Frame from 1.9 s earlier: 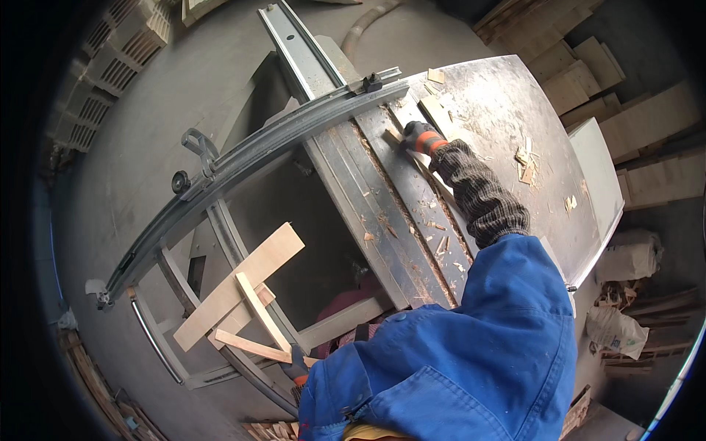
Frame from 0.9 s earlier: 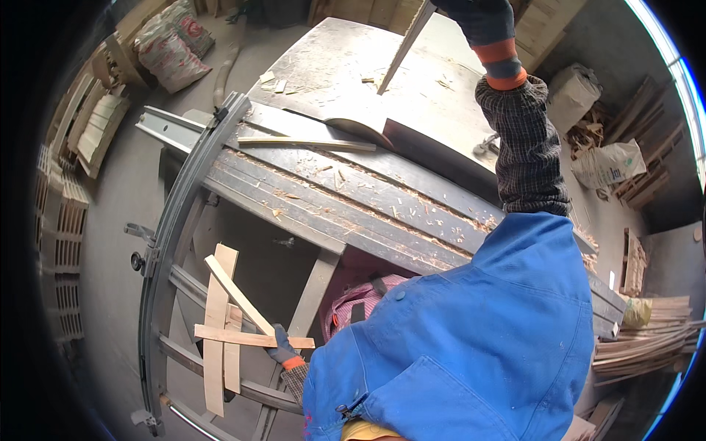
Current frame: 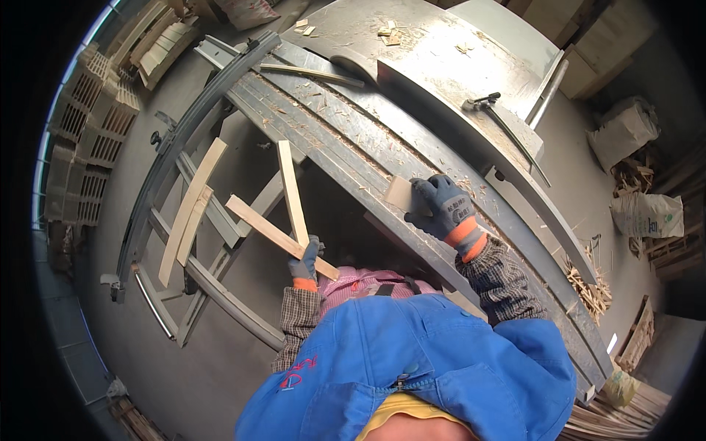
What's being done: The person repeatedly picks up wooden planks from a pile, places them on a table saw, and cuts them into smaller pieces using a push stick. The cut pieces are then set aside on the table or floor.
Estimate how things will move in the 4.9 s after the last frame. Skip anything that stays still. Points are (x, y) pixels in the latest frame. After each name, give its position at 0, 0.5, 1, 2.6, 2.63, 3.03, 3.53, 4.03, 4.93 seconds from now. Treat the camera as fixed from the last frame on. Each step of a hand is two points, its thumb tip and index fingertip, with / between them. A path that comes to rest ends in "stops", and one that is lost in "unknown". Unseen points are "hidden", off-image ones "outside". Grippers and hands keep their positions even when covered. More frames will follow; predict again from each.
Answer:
wooden push stick: (292, 193) (255, 158) (224, 196) (224, 389) (237, 407) outside (408, 435) (360, 440) (288, 416)
wooden push stick: (281, 238) (270, 223) (238, 243) (273, 408) (283, 420) outside (416, 428) (377, 436) (309, 421)
wide wooden plank: (425, 206) (286, 202) (286, 233) (298, 380) (302, 394) (355, 431) outside outside hidden
thin wooden offcut strip: (312, 73) (312, 73) (295, 70) hidden hidden hidden hidden hidden hidden
left hand: (315, 242)/(307, 236) (306, 213)/(290, 204) (257, 233)/(261, 232) (276, 403)/(274, 394) (284, 413)/(281, 406) (371, 440)/(369, 437) (399, 422)/(403, 422) (363, 431)/(364, 429) (306, 418)/(306, 414)
right hand: (411, 217)/(416, 185) (259, 190)/(260, 173) (305, 76)/(308, 74) (365, 370)/(356, 359) (365, 377)/(357, 367) (344, 407)/(345, 404) outside (302, 375)/(305, 373) (317, 340)/(320, 328)

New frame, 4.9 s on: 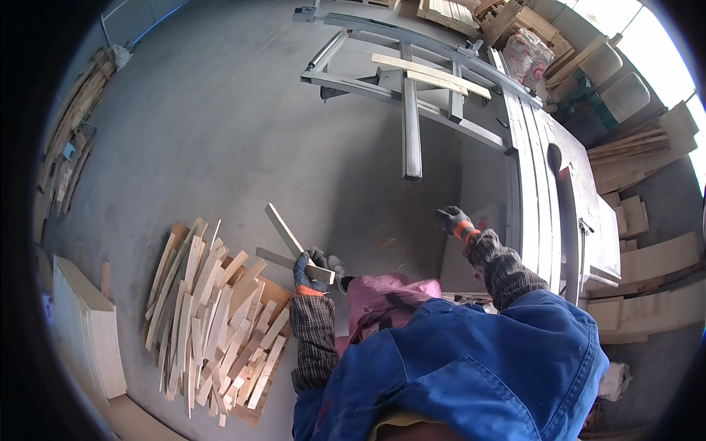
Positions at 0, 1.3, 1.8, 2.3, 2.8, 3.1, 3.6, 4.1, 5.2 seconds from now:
wooden push stick: (286, 233) (307, 235) (403, 106) (473, 75) (568, 130) (580, 144) (577, 153) stops
wooden push stick: (295, 266) (314, 274) (409, 129) (460, 79) (544, 131) (560, 150) (561, 161) (574, 168) (574, 168)
short wooden plank: (437, 83) (437, 83) (436, 85) (511, 102) (534, 162) (564, 167) (576, 184) (571, 190) (567, 154)
metal sliding saw carriage: (457, 99) (473, 90) (449, 106) stops
left hand: (302, 258)/(306, 254) (315, 293)/(312, 294) (396, 173)/(388, 174) (439, 121)/(434, 115) (520, 170)/(519, 173) (542, 180)/(536, 184) (543, 185)/(539, 188) (551, 189)/(542, 188) (556, 168)/(556, 163)
right hand: (435, 211)/(440, 210) (393, 182)/(404, 184) (459, 96)/(457, 103) (523, 123)/(521, 125) (562, 161)/(557, 165) (556, 192)/(551, 194) (569, 212)/(565, 211) (567, 220)/(567, 223) (556, 181)/(557, 180)

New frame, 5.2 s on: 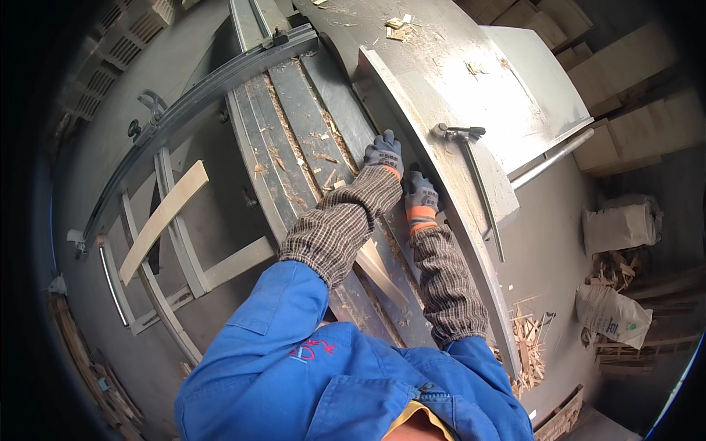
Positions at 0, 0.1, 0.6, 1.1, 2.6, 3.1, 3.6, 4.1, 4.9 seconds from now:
wooden push stick: (377, 262) (377, 262) (377, 262) (360, 271) (409, 176) (403, 172) (403, 162) (390, 139) (384, 115)
wooden push stick: (381, 280) (381, 280) (381, 280) hidden (337, 216) (341, 122) (335, 120) (316, 108) (323, 102)
short wooden plank: (395, 138) (393, 133) (390, 145) (395, 155) (370, 120) (357, 108) (355, 92) (348, 89) (342, 66)
left hand: (395, 161)/(392, 146) (392, 155)/(389, 140) (379, 137)/(382, 128) (390, 180)/(397, 159) (340, 211)/(337, 196) (337, 142)/(328, 142) (336, 135)/(327, 136) (330, 132)/(320, 134) (336, 130)/(327, 128)
right hand: (406, 184)/(412, 175) (402, 176)/(407, 167) (378, 229)/(388, 211) (373, 273)/(383, 257) (428, 186)/(428, 176) (426, 187)/(425, 177) (425, 184)/(424, 171) (412, 157)/(413, 150) (403, 133)/(406, 127)

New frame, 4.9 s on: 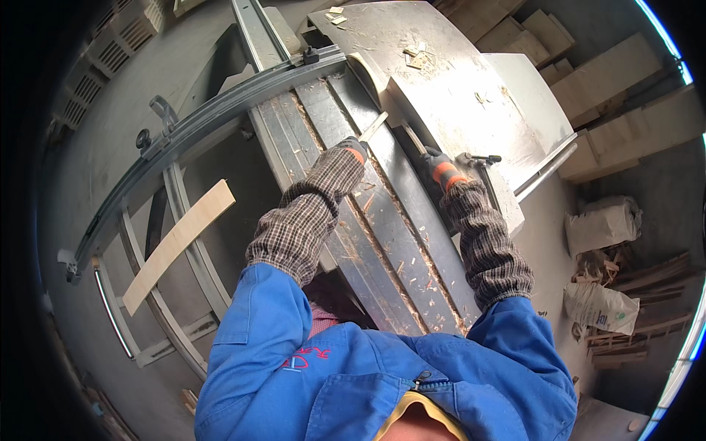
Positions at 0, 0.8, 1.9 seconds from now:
wooden push stick: (371, 129) (358, 125) (291, 104)
short wooden plank: (381, 94) (370, 82) (376, 93)
left hand: (361, 152)/(351, 150) (343, 147)/(334, 142) (283, 124)/(269, 120)
right hand: (421, 155)/(422, 149) (415, 148)/(418, 142) (427, 169)/(427, 163)

